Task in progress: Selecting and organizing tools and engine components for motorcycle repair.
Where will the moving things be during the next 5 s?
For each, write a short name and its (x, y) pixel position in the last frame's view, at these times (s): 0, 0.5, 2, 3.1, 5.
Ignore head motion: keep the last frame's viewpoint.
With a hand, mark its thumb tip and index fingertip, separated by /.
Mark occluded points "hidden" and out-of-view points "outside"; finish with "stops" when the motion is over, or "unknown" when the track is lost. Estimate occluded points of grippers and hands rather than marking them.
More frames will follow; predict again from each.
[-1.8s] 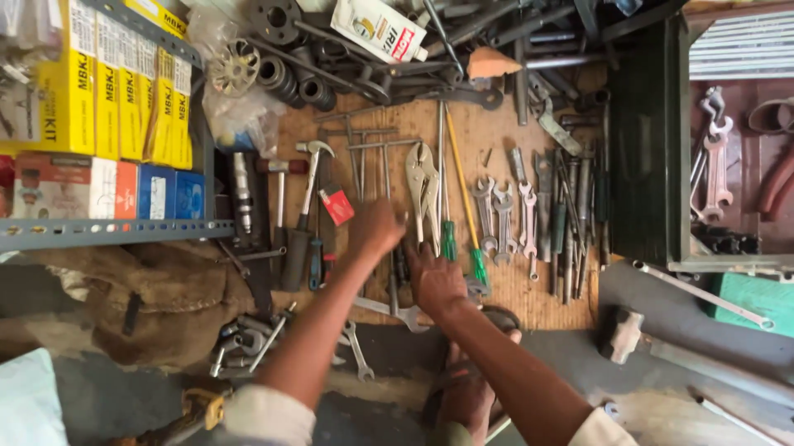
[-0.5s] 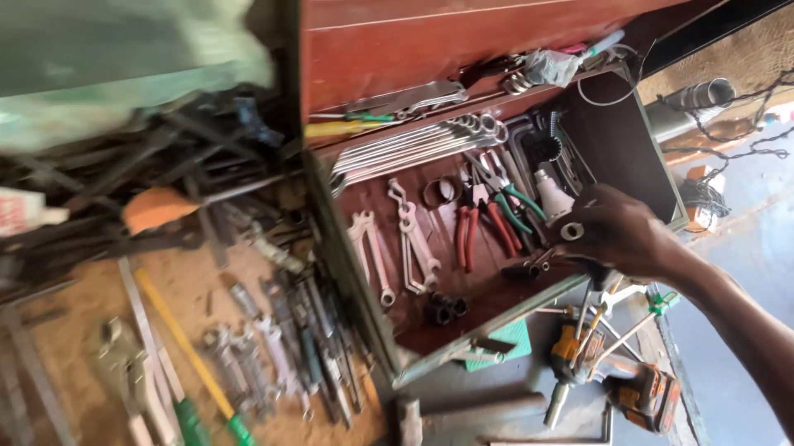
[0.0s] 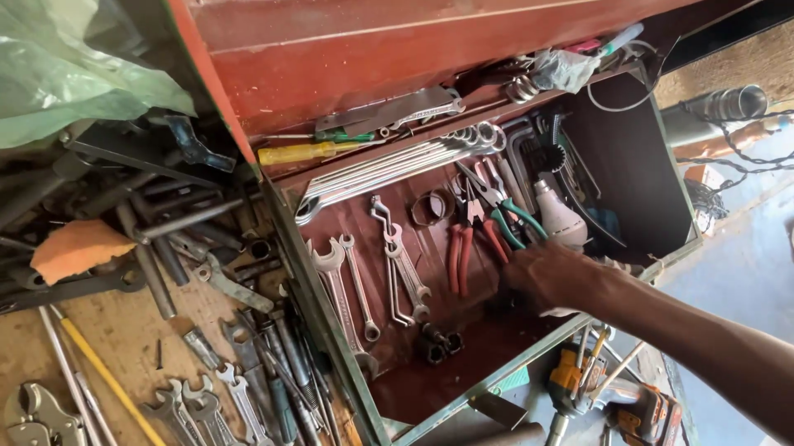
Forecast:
small sledgehammer: (502, 437) (502, 437) outside hidden outside
bunch of dark sockets: (521, 291) (531, 320) hidden hidden hidden
right hand: (526, 302)/(507, 283) (545, 315)/(546, 285) outside outside unknown

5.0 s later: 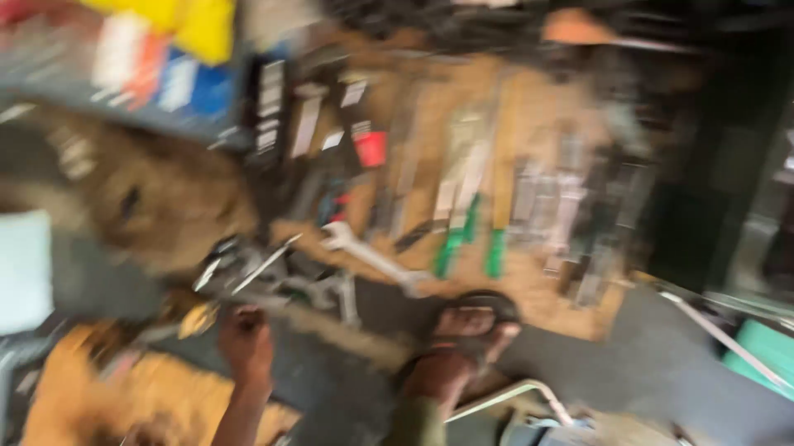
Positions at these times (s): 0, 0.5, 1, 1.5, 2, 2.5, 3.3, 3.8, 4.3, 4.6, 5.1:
brown burlap sack: (143, 198) (143, 198) (143, 198) (143, 198) (156, 201) (145, 209) (95, 222) (189, 219) (103, 216) (146, 205) (148, 202)
dark rag: hidden hidden hidden (383, 368) (388, 359) (445, 330) (444, 310) (307, 332) (239, 271) (428, 272) (550, 325)
sliding bar wrench with black socket: (267, 264) (278, 261) (303, 281) (304, 253) (310, 271) (377, 240) (378, 221) (185, 253) hidden hidden hidden
left hand: (267, 312)/(264, 308) (263, 283)/(243, 266) (303, 285)/(297, 267) (254, 290)/(263, 255) (157, 206)/(144, 204) (227, 276)/(214, 277) (207, 281)/(176, 262) (267, 305)/(268, 279) (130, 276)/(106, 260) (111, 223)/(66, 214) (195, 241)/(164, 210)

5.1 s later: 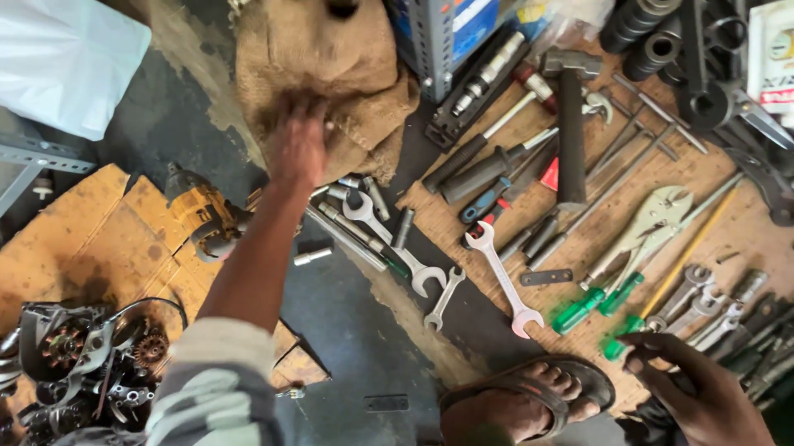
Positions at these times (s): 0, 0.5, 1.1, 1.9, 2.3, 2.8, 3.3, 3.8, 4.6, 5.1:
dark rag: (658, 421) outside outside (567, 389) (583, 416) outside outside stops
large open-end wrench: (502, 279) (502, 279) (502, 279) (502, 279) (503, 264) (560, 307) outside (793, 374) outside outside
left hand: (336, 151)/(329, 103) (345, 205)/(354, 170) (356, 193)/(351, 173) (618, 336)/(610, 323) (542, 313)/(553, 287) (554, 327)/(571, 311) outside outside outside/(749, 445) unknown

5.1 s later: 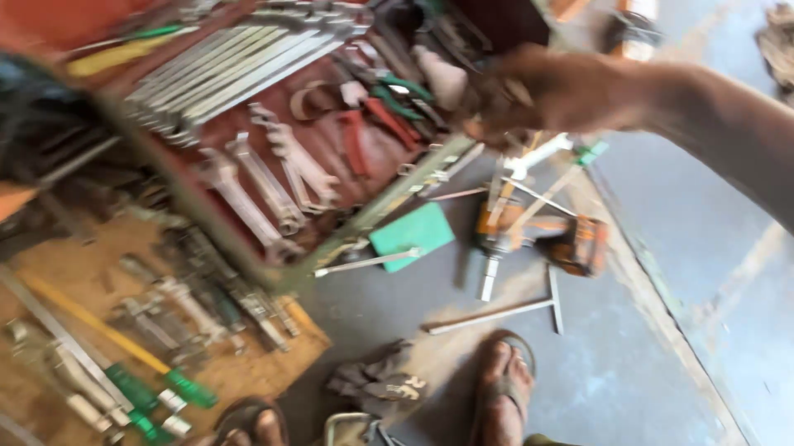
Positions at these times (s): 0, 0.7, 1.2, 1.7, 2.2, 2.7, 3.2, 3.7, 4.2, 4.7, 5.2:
offset ring spanner: (368, 263) (383, 264) (388, 285) (374, 360) (375, 359) (432, 345) (413, 343) (421, 308) (431, 307) (445, 306) (406, 361)
shiny open-end wrench: (536, 156) (549, 159) (521, 140) (240, 191) (246, 208) hidden hidden hidden hidden hidden hidden
right hand: (462, 141)/(465, 128) (574, 169)/(560, 134) (554, 154)/(536, 142) (255, 200)/(260, 210) (262, 206)/(254, 194) (459, 336)/(432, 299) (423, 365)/(419, 352) (425, 322)/(409, 312) unknown

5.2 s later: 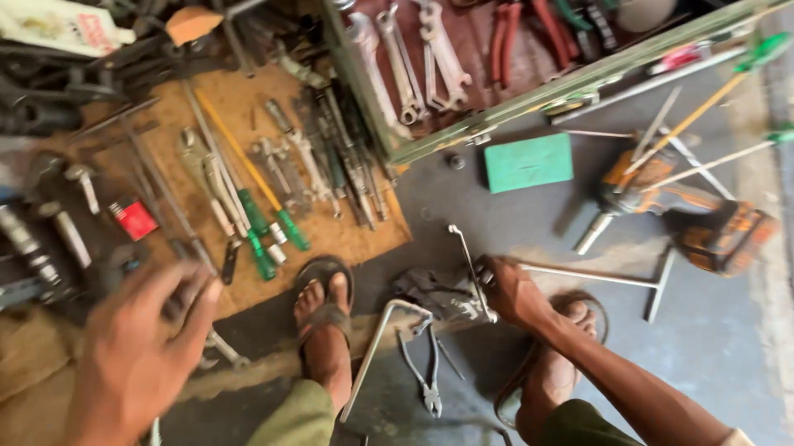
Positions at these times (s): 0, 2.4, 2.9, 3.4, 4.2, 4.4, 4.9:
offset ring spanner: (473, 273) hidden hidden hidden (552, 273) (549, 275) (541, 280)
medium open-end wrench: hidden (450, 73) outside (367, 68) (367, 72) hidden hidden
left hand: (211, 284)/(193, 269) (445, 58)/(463, 53) (452, 23)/(447, 8) (378, 69)/(357, 65) (383, 71)/(360, 45) (408, 33)/(389, 15) (277, 114)/(275, 127)

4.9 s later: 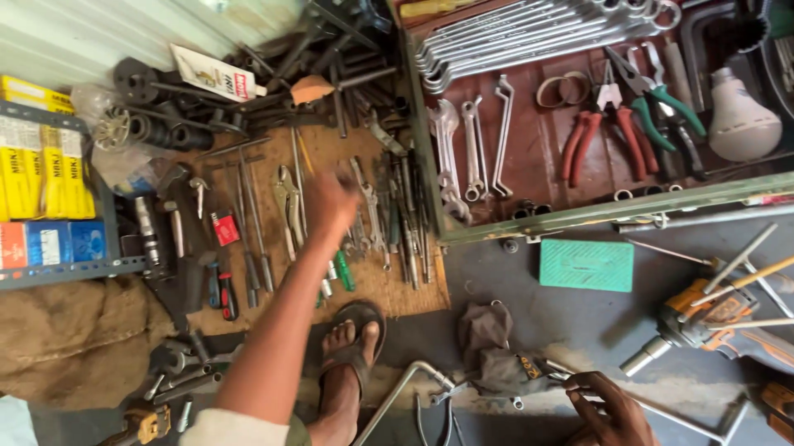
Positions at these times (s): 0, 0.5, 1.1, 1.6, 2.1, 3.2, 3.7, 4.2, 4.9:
dark rag: (499, 353) (499, 353) (499, 353) (499, 353) (499, 353) outside (478, 444) (471, 426) outside
offset ring spanner: (577, 387) (570, 388) (576, 388) (578, 385) (591, 385) (472, 346) (523, 144) (495, 124) (518, 134)
left hand: (356, 174)/(352, 184) (367, 217)/(359, 218) (504, 101)/(500, 87) (462, 128)/(459, 125) (555, 203)/(543, 178) outside/(459, 443) unknown
right hand: (573, 398)/(570, 385) (564, 397)/(559, 383) (565, 396)/(558, 382) (579, 398)/(573, 384) (611, 416)/(611, 402) (490, 390)/(489, 375) (528, 185)/(529, 194) (498, 158)/(511, 141) outside

